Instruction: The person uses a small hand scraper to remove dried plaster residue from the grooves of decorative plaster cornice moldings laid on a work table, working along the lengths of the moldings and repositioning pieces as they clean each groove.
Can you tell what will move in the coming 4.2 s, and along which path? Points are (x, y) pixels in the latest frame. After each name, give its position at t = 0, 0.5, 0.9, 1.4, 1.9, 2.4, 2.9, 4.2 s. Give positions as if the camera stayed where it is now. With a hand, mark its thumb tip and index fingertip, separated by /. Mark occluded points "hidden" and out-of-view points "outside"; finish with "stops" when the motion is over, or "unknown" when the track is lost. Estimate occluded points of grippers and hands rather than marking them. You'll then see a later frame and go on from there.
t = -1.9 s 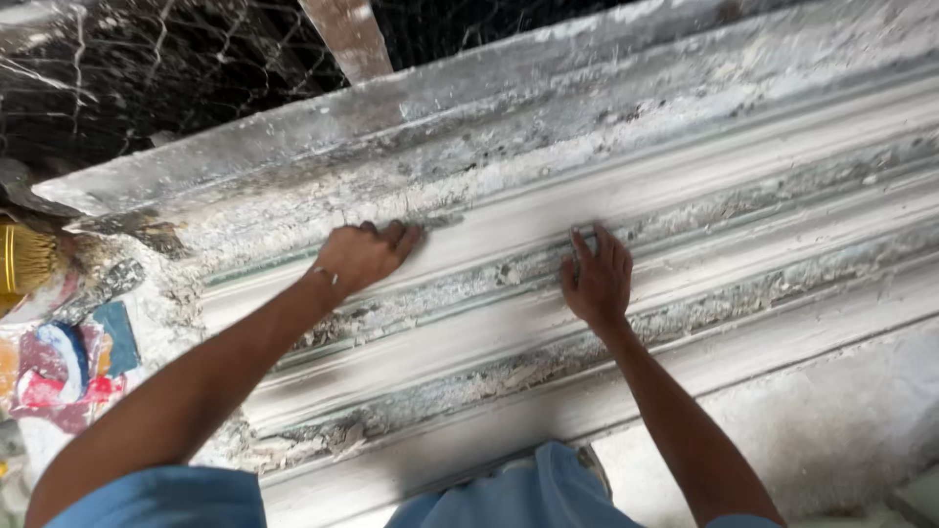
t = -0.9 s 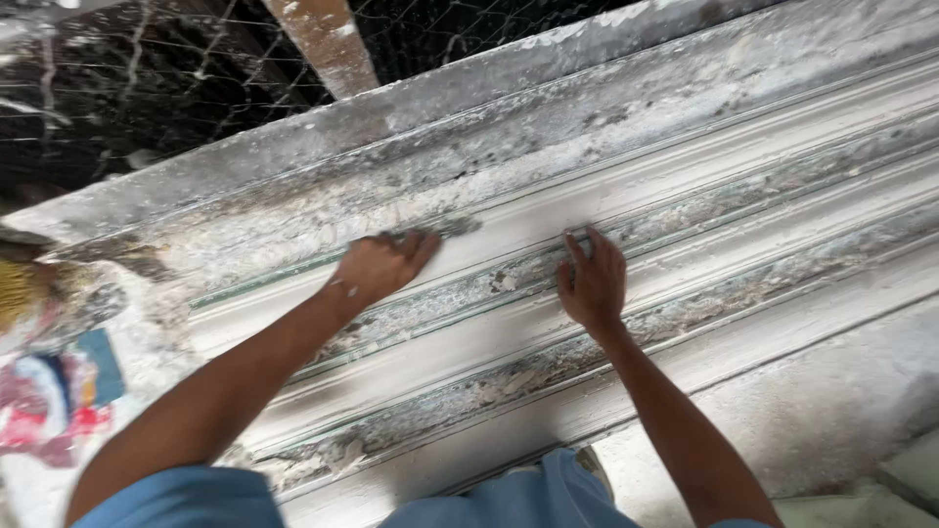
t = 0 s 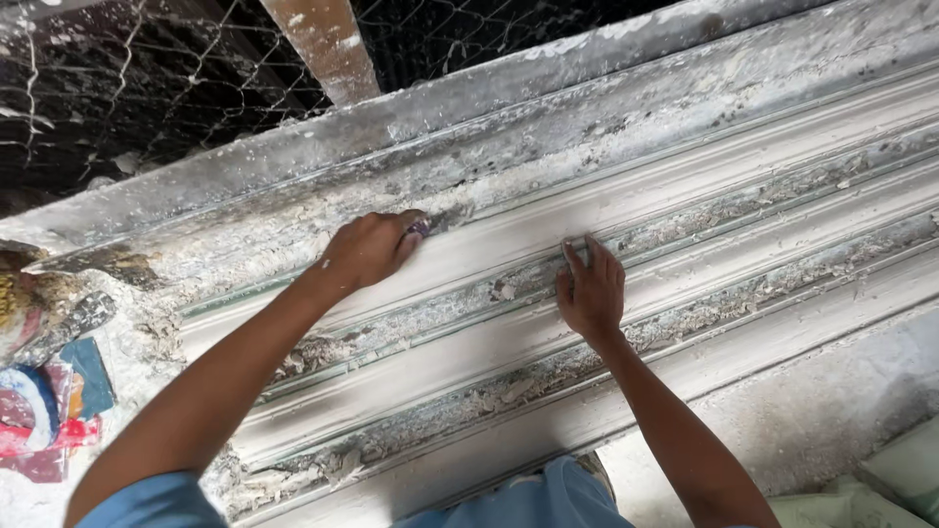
small metal scraper with purple handle: (430, 224) (468, 213) (493, 198) (544, 169) (457, 211) (460, 213) (515, 195) (620, 168)
left hand: (414, 239)/(421, 217) (456, 219)/(468, 204) (472, 201)/(484, 200) (529, 173)/(530, 172) (428, 222)/(452, 193) (450, 232)/(447, 215) (506, 222)/(478, 219) (614, 179)/(615, 169)
right hand: (564, 271)/(567, 242) (561, 272)/(564, 245) (561, 268)/(567, 240) (549, 265)/(558, 237) (672, 269)/(680, 241) (688, 278)/(699, 249) (688, 286)/(701, 255) (680, 289)/(697, 260)

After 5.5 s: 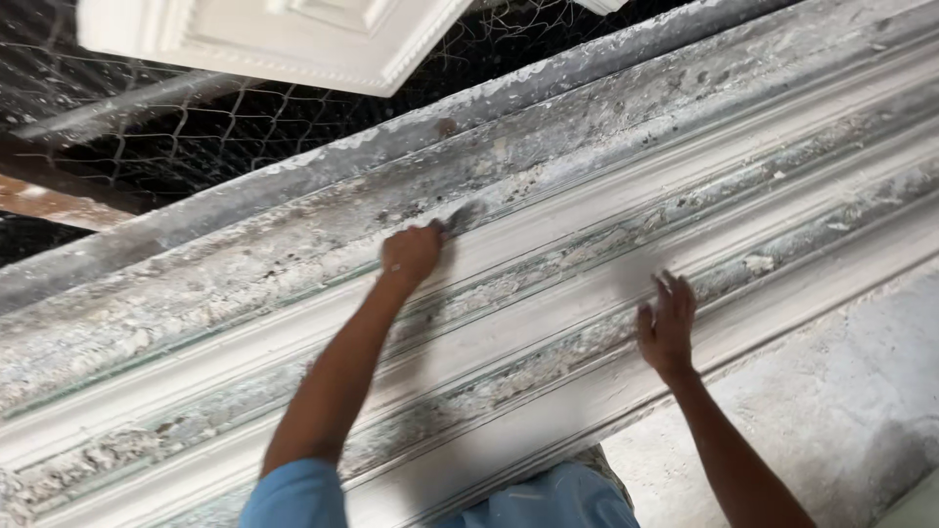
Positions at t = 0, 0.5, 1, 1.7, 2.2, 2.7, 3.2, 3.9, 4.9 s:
small metal scraper with purple handle: (446, 226) (486, 234) (485, 231) (490, 226) (584, 178) (602, 160) (553, 198) (546, 201) (701, 128)
left hand: (448, 230)/(439, 231) (465, 255)/(474, 232) (464, 247)/(474, 225) (481, 243)/(489, 219) (577, 183)/(566, 190) (610, 159)/(596, 171) (544, 211)/(543, 196) (533, 212)/(550, 189) (679, 147)/(675, 150)
right hand: (643, 305)/(654, 276) (689, 204)/(689, 180) (689, 208)/(689, 184) (686, 210)/(689, 183) (683, 204)/(687, 175) (679, 205)/(685, 176) (750, 177)/(758, 149) (759, 182)/(762, 154) (760, 182)/(764, 154)

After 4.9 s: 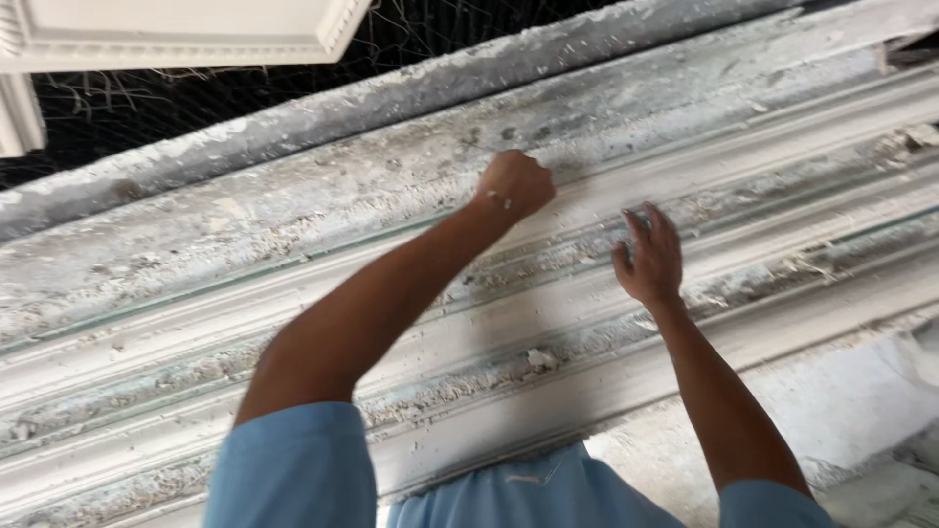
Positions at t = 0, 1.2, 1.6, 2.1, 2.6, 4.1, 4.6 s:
small metal scraper with purple handle: (550, 176) (416, 232) (602, 171) (446, 220) (574, 159) (569, 185) (610, 171)
left hand: (523, 195)/(518, 199) (393, 248)/(417, 223) (587, 185)/(579, 183) (415, 237)/(438, 212) (582, 157)/(558, 171) (555, 202)/(577, 179) (606, 182)/(607, 171)
right hand: (619, 244)/(628, 213) (614, 246)/(622, 215) (618, 244)/(625, 212) (606, 243)/(617, 212) (609, 244)/(612, 212) (757, 191)/(772, 160) (762, 194)/(775, 161)

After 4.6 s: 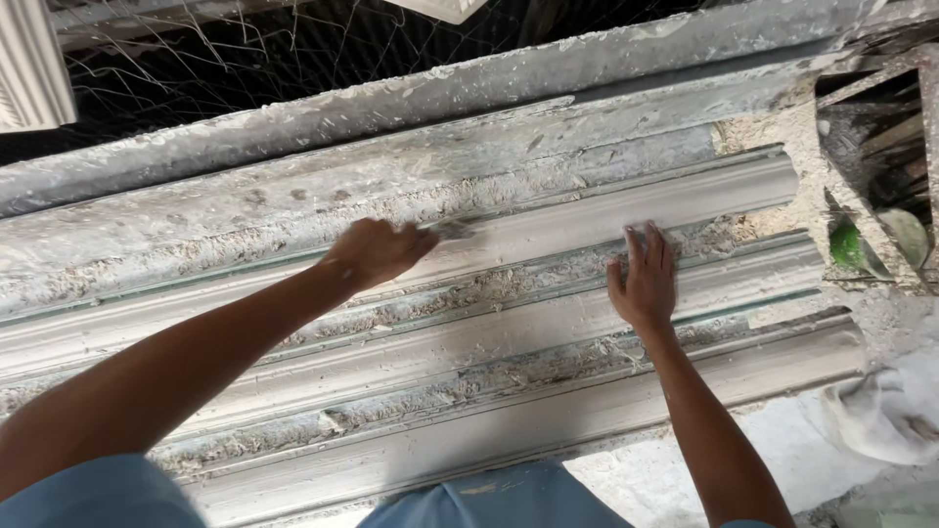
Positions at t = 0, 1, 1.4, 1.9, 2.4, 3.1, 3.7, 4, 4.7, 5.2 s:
small metal scraper with purple handle: (437, 232) (481, 213) (541, 196) (419, 218) (551, 187) (510, 204) (502, 206) (565, 189) (538, 197) (545, 195)
left hand: (430, 244)/(436, 231) (461, 222)/(483, 196) (520, 213)/(532, 184) (411, 225)/(408, 207) (541, 197)/(545, 179) (504, 216)/(504, 195) (504, 216)/(497, 195) (557, 199)/(550, 189) (537, 209)/(535, 187) (541, 204)/(538, 185)
right hand: (615, 262)/(630, 230) (619, 257)/(634, 226) (623, 257)/(642, 225) (611, 260)/(631, 230) (663, 248)/(670, 219) (770, 213)/(788, 189) (759, 217)/(780, 192) (758, 220)/(778, 196) (757, 214)/(776, 190) (759, 212)/(776, 189)

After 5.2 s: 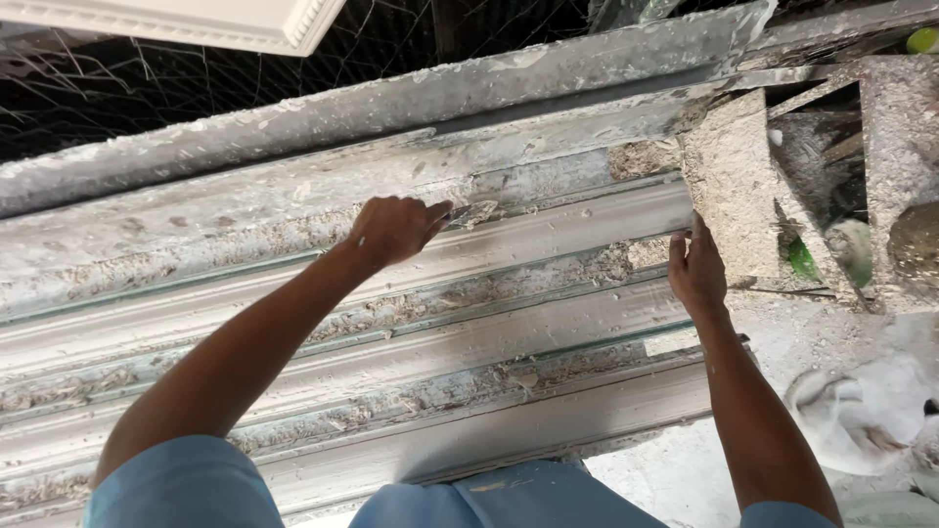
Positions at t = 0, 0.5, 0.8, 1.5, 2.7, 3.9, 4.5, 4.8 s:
small metal scraper with purple handle: (452, 216) (471, 203) (483, 204) (490, 200) (477, 221) (673, 181) (567, 363) (564, 431)
left hand: (445, 226)/(447, 205) (460, 217)/(460, 202) (476, 215)/(477, 196) (475, 216)/(487, 187) (460, 233)/(477, 212) (656, 201)/(661, 179) (557, 384)/(556, 356) (540, 456)/(549, 425)
right hand: (676, 233)/(696, 209) (676, 231)/(695, 205) (676, 232)/(696, 208) (675, 228)/(694, 206) (666, 241)/(683, 217) (674, 234)/(683, 213) (654, 402)/(649, 393) (601, 462)/(585, 465)

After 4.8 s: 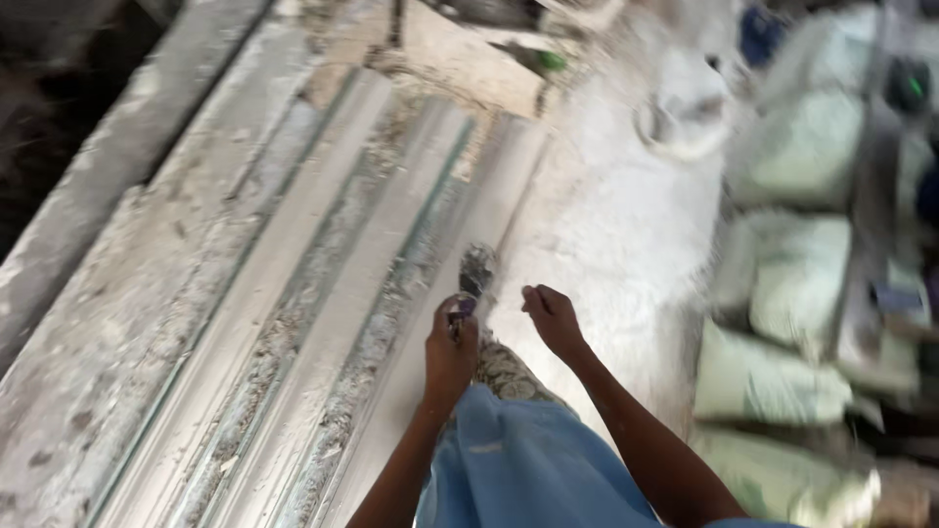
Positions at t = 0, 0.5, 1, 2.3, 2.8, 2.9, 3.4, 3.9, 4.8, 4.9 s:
small metal scraper with purple handle: (468, 292) (545, 392) outside outside outside outside outside outside outside outside
left hand: (470, 323)/(459, 301) (545, 425)/(530, 384) outside outside outside outside outside outside outside outside
right hand: (525, 288)/(526, 304) (559, 418)/(553, 421) outside outside outside outside outside outside outside outside

